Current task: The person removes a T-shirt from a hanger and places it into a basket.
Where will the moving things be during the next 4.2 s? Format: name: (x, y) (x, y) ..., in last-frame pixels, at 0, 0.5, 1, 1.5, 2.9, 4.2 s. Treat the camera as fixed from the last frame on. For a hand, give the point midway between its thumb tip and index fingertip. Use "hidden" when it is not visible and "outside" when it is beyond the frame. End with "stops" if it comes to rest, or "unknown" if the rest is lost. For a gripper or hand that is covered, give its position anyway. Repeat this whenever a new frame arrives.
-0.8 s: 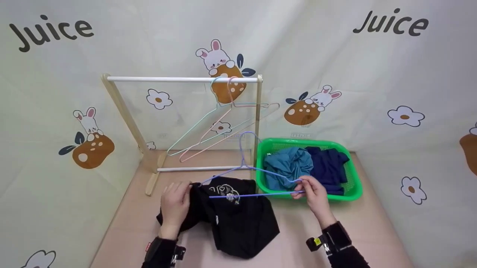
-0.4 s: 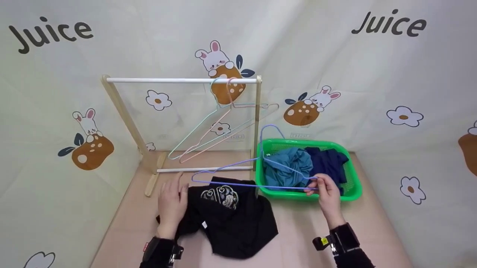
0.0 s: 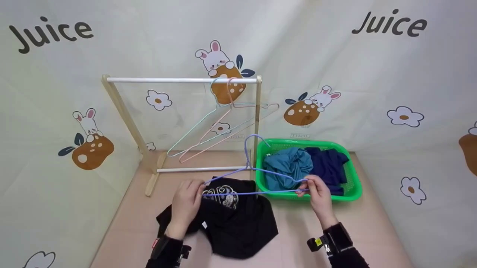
blue wire hanger: (251, 179) (227, 165) (175, 143) (145, 137) (197, 120) (197, 120)
black T-shirt with white print: (226, 217) (226, 217) (226, 217) (226, 217) (223, 216) (216, 211)
left hand: (201, 185) (175, 184) (129, 178) (110, 179) (143, 151) (181, 186)
right hand: (303, 183) (305, 177) (300, 182) (296, 187) (233, 225) (242, 199)

